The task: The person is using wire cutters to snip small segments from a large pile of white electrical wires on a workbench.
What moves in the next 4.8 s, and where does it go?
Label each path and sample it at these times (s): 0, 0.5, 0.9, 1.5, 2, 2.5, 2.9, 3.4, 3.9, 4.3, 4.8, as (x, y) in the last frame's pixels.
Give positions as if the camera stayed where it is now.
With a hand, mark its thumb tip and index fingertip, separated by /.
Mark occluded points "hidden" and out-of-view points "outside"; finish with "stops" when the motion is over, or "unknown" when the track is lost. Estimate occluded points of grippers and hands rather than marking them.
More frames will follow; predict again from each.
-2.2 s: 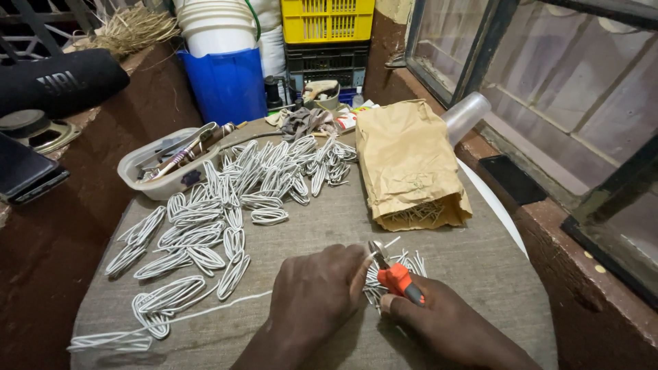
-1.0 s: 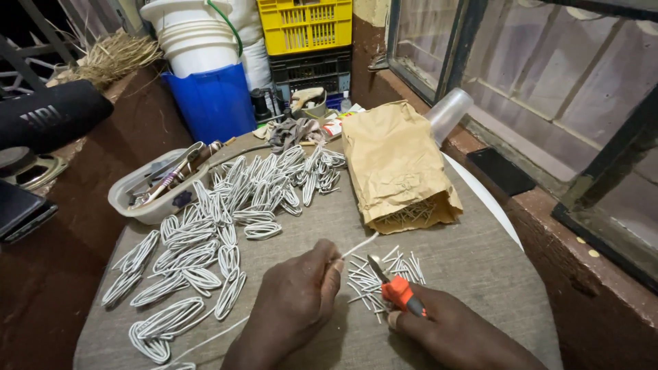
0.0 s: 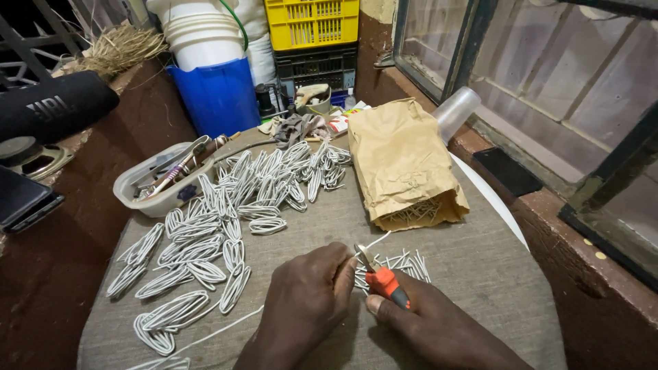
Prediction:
orange-handled wire cutters: (382, 281) (382, 278) (396, 281) (380, 287) (376, 278) (394, 271) (400, 266) (391, 286) (379, 281) (377, 282) (407, 269)
folded length of white wire: (175, 359) (177, 350) (191, 341) (194, 350) (184, 353) (211, 342) (216, 342) (224, 335) (224, 337) (222, 335) (235, 300)
left hand: (356, 263)/(343, 276) (354, 263)/(349, 262) (340, 261)/(333, 270) (346, 258)/(344, 251) (350, 262)/(337, 278) (353, 268)/(343, 278) (344, 260)/(342, 265) (341, 260)/(347, 252) (345, 261)/(333, 283) (349, 268)/(339, 291) (342, 268)/(324, 280)
right hand: (371, 300)/(361, 295) (365, 292)/(366, 292) (378, 301)/(398, 333) (383, 320)/(381, 320) (369, 301)/(368, 305) (374, 281)/(375, 286) (376, 279)/(378, 308) (388, 311)/(387, 319) (369, 300)/(365, 297) (362, 303)/(351, 286) (384, 273)/(395, 288)

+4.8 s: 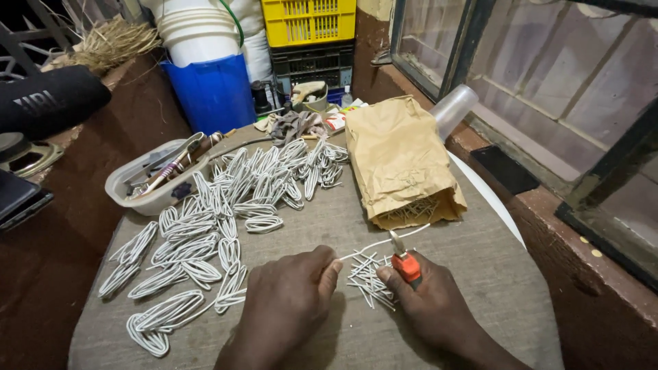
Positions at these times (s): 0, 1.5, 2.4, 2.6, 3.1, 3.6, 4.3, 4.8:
orange-handled wire cutters: (406, 266) (386, 274) (387, 286) (388, 297) (387, 284) (382, 289) (372, 272) (376, 271)
folded length of white wire: (232, 299) (234, 312) (335, 258) (343, 258) (342, 252) (333, 246) (344, 253) (343, 252)
left hand: (341, 266)/(323, 278) (346, 267)/(334, 278) (335, 260)/(351, 258) (343, 256)/(353, 263) (337, 255)/(347, 252) (324, 254)/(338, 258) (339, 260)/(334, 269) (341, 260)/(328, 278)
right hand: (383, 271)/(394, 285) (370, 288)/(367, 292) (371, 300)/(394, 318) (371, 311)/(392, 310) (391, 305)/(409, 326) (391, 314)/(405, 324) (376, 300)/(375, 299) (370, 301)/(375, 306)

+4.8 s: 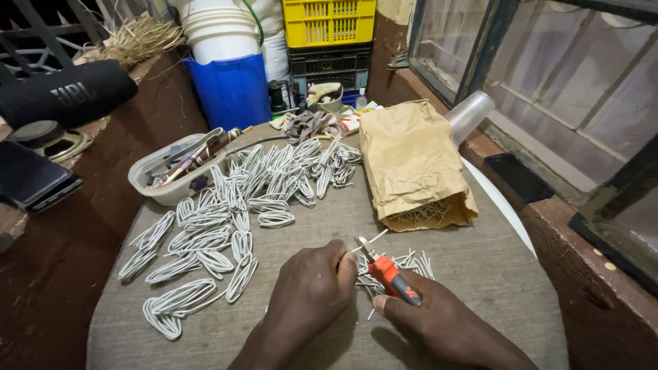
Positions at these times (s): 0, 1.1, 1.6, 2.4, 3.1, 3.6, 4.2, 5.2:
orange-handled wire cutters: (386, 271) (411, 276) (404, 284) (389, 281) (388, 277) (386, 291) (403, 261) (397, 324)
folded length of white wire: (354, 251) (352, 286) (353, 250) (360, 262) (366, 273) (361, 280) (358, 265) (358, 256)
left hand: (351, 258)/(338, 275) (357, 267)/(346, 284) (348, 261)/(342, 272) (352, 261)/(354, 270) (357, 265)/(365, 258) (353, 272)/(369, 267) (372, 287)/(374, 254) (369, 268)/(380, 260)
right hand: (378, 300)/(383, 305) (405, 316)/(386, 311) (402, 322)/(395, 315) (382, 307)/(369, 278) (371, 295)/(368, 299) (368, 313)/(381, 324) (378, 272)/(368, 272) (376, 288)/(381, 277)

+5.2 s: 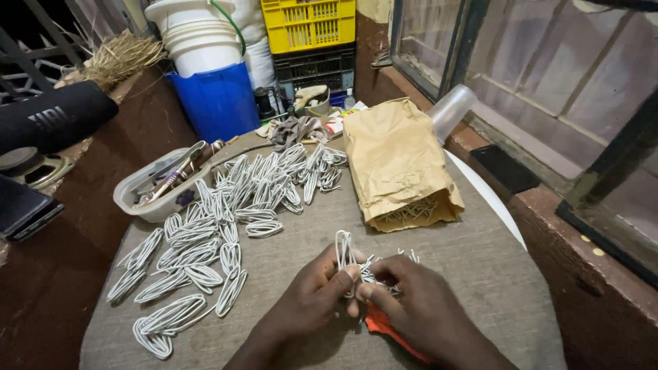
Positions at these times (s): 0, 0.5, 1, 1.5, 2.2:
folded length of white wire: (345, 259) (344, 254) (355, 256) (351, 261) (366, 265)
left hand: (356, 270)/(367, 261) (347, 269)/(346, 275) (358, 271)/(370, 248) (355, 265)/(354, 269) (361, 275)/(358, 273)
right hand: (365, 289)/(371, 278) (386, 268)/(391, 270) (409, 277)/(410, 280) (382, 289)/(409, 315) (411, 273)/(416, 290)

